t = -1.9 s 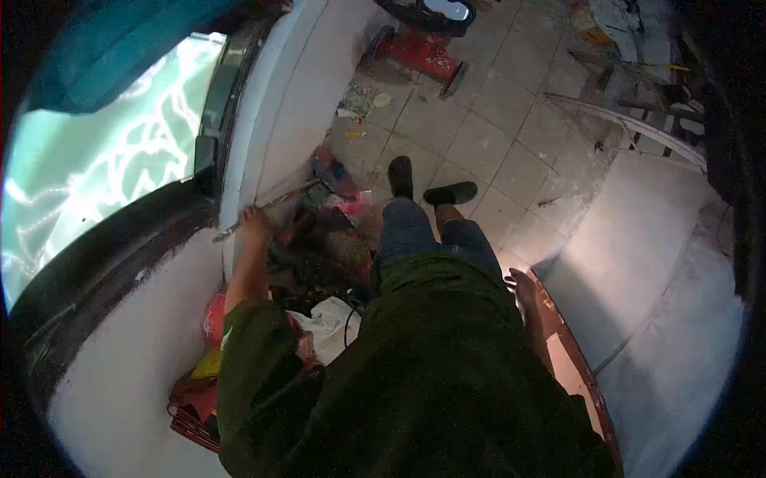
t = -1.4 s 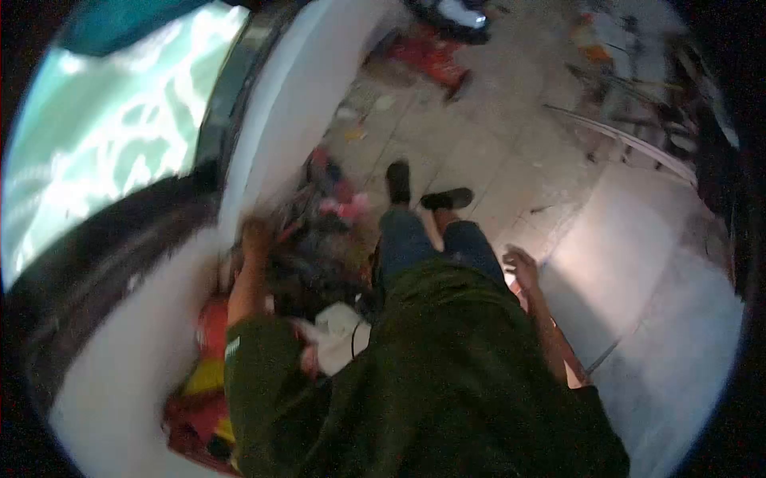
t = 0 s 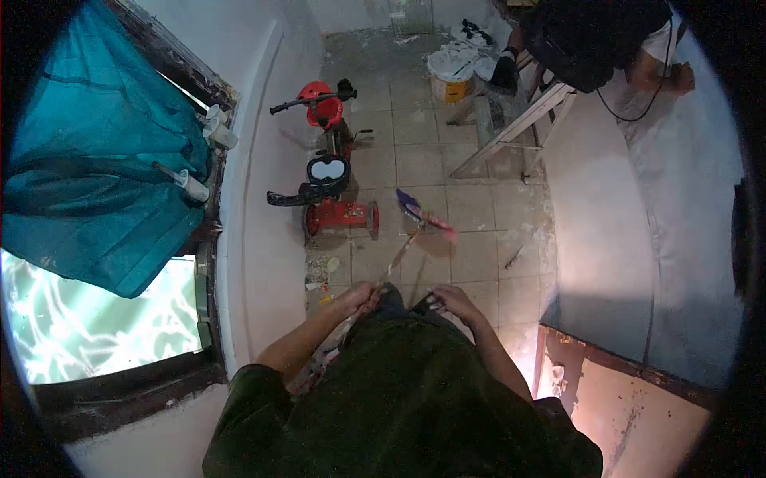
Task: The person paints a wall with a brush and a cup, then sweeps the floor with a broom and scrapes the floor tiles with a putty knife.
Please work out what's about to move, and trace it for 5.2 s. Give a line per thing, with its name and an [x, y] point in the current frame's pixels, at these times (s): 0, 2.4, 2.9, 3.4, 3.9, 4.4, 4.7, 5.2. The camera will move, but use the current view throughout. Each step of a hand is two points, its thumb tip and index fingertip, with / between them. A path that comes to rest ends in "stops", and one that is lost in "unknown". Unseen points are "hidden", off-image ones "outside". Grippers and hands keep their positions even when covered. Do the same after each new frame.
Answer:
broom with multicolored bristles: [402, 251] outside outside [377, 17] [367, 14] [347, 24] [359, 23] [407, 51]
left hand: [377, 282]/[381, 292] [315, 50]/[316, 52] [311, 50]/[311, 54] [331, 32]/[332, 37] [359, 27]/[357, 29] [373, 48]/[374, 49] [402, 57]/[403, 59] [448, 82]/[444, 79]
right hand: [435, 286]/[431, 289] [376, 16]/[378, 26] [380, 22]/[378, 28] [371, 41]/[367, 51] [343, 36]/[339, 36] [331, 46]/[328, 47] [340, 44]/[338, 43] [377, 63]/[375, 64]

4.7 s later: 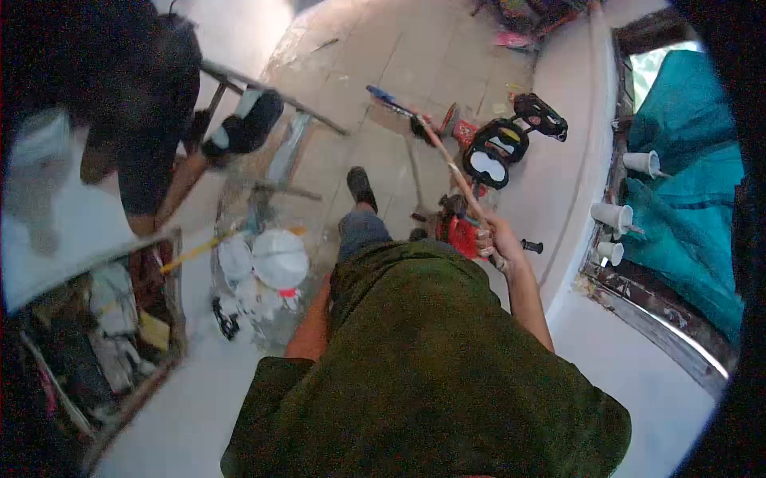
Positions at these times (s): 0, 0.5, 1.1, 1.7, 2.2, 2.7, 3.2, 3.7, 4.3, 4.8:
broom with multicolored bristles: [452, 168] [430, 52] [437, 13] outside outside outside outside outside outside outside
left hand: [341, 267]/[340, 267] [303, 199]/[306, 206] [323, 133]/[325, 141] [334, 43]/[335, 49] outside outside outside outside outside outside
right hand: [476, 200]/[474, 215] [447, 88]/[445, 105] [450, 26]/[447, 35] outside outside outside outside outside outside outside

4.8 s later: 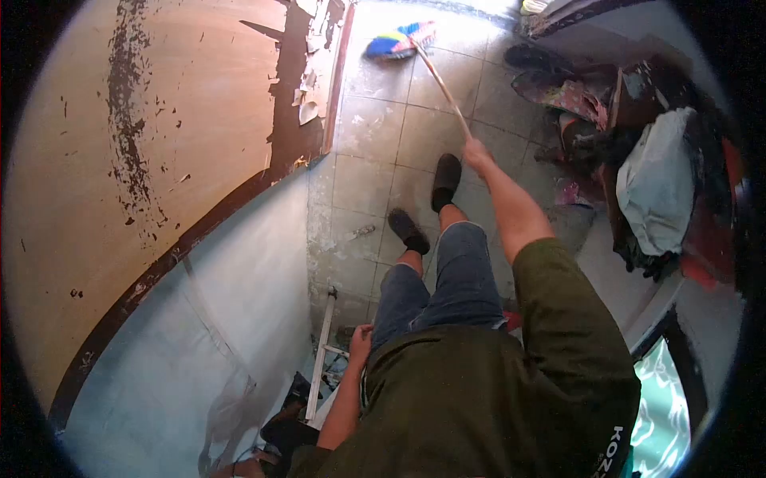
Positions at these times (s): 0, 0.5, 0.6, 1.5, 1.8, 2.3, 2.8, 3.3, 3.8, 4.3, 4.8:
broom with multicolored bristles: [440, 86] [506, 257] [503, 269] [507, 258] [547, 321] [461, 271] [496, 295] [543, 333] [476, 308] [370, 201] [335, 137]
wooden door with peeling paint: [150, 149] [150, 149] [150, 149] [150, 149] [150, 149] [150, 149] [255, 193] [345, 192] outside outside outside
left hand: [370, 328]/[370, 324] [356, 323]/[355, 318] [356, 323]/[356, 319] [362, 341]/[364, 334] [370, 341]/[374, 333] [311, 328]/[301, 323] [130, 401]/[113, 370] outside unknown
right hand: [464, 137]/[467, 138] [510, 303]/[515, 305] [509, 313]/[512, 318] [522, 305]/[523, 285] [548, 356]/[553, 342] [487, 313]/[490, 299] [521, 334]/[521, 317] [543, 368]/[548, 358] [488, 336]/[490, 330] [437, 278]/[442, 270] [365, 185]/[361, 183]

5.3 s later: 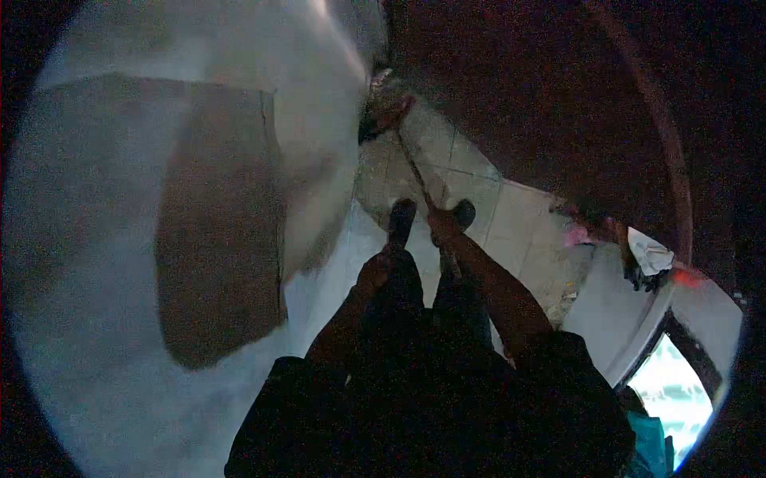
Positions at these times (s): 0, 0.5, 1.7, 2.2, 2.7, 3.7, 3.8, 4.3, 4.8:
broom with multicolored bristles: [414, 170] [471, 221] [529, 327] [463, 365] [374, 390] [399, 390] [376, 390] [345, 399] [349, 381]
left hand: [387, 262]/[388, 258] [401, 259]/[394, 255] [428, 286]/[421, 281] [470, 247]/[465, 241] [498, 258]/[494, 247] [480, 343]/[480, 338] [476, 349]/[477, 343] [453, 306]/[458, 302] [427, 310]/[432, 310]
right hand: [428, 210]/[424, 209] [480, 274]/[483, 269] [525, 359]/[530, 347] [426, 386]/[426, 384] [364, 389]/[360, 387] [379, 387]/[379, 389] [363, 386]/[360, 385] [340, 389]/[333, 390] [343, 371]/[340, 376]

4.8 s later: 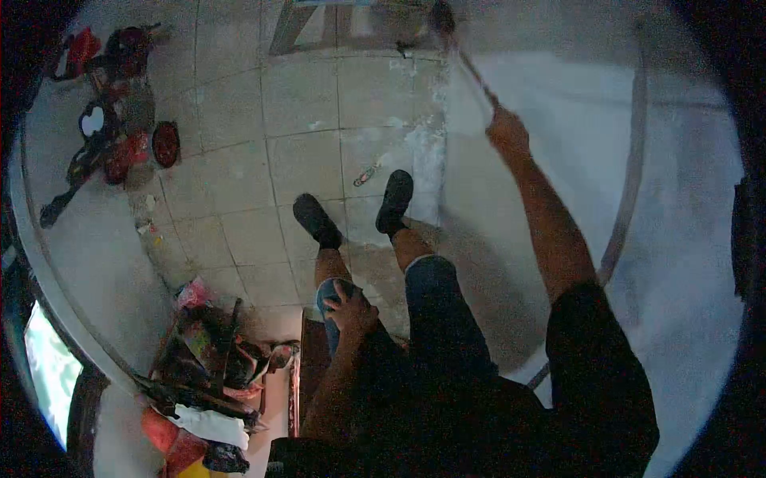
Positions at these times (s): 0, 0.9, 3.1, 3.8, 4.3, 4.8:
broom with multicolored bristles: [473, 72] [486, 108] [386, 205] [252, 296] [331, 160] [242, 285]
putty knife: [367, 174] [367, 174] [213, 173] [204, 175] [200, 189] [195, 130]
left hand: [370, 307]/[355, 285] [350, 305]/[333, 287] [198, 178]/[200, 172] [179, 190]/[185, 175] [183, 196]/[199, 173] [188, 130]/[189, 122]
right hand: [491, 122]/[494, 98] [498, 177]/[506, 160] [349, 215]/[360, 218] [219, 335]/[236, 330] [284, 198]/[299, 194] [198, 314]/[206, 310]

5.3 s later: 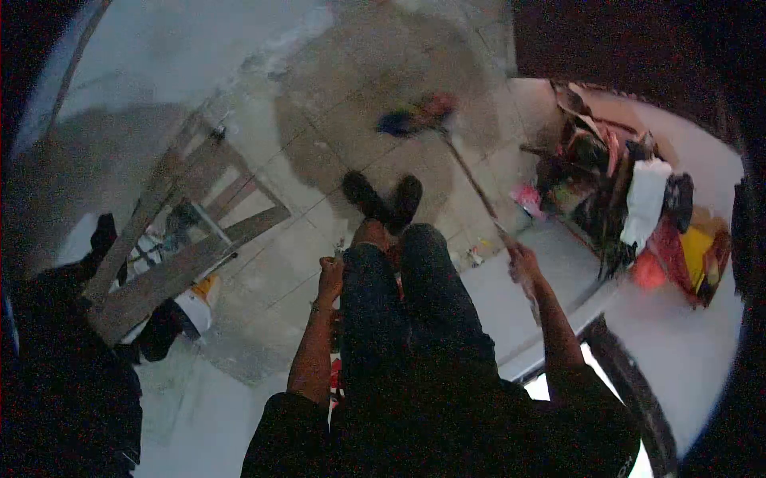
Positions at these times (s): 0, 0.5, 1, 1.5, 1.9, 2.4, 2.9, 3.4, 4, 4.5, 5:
broom with multicolored bristles: [475, 186] [385, 178] [511, 279] [514, 241] [514, 245] [511, 320] [419, 323] [311, 339] [263, 378] [240, 405] [227, 399]
putty knife: [339, 250] [332, 255] [343, 256] [377, 241] [403, 243] [466, 242] [400, 169] [417, 245] [308, 365] [304, 396] [290, 414]
left hand: [350, 264]/[342, 257] [334, 268]/[331, 265] [346, 266]/[334, 261] [367, 260]/[370, 254] [395, 262]/[387, 251] [461, 253]/[451, 239] [385, 168]/[390, 164] [413, 249]/[416, 237] [321, 365]/[322, 358] [304, 395]/[301, 391] [287, 411]/[284, 413]
right hand: [510, 241]/[503, 244] [415, 215]/[414, 207] [515, 315]/[515, 308] [511, 286]/[502, 284] [505, 284]/[508, 275] [497, 349]/[490, 347] [390, 358]/[376, 347] [288, 347]/[283, 334] [252, 376]/[252, 367] [230, 404]/[226, 394] [222, 396]/[220, 391]

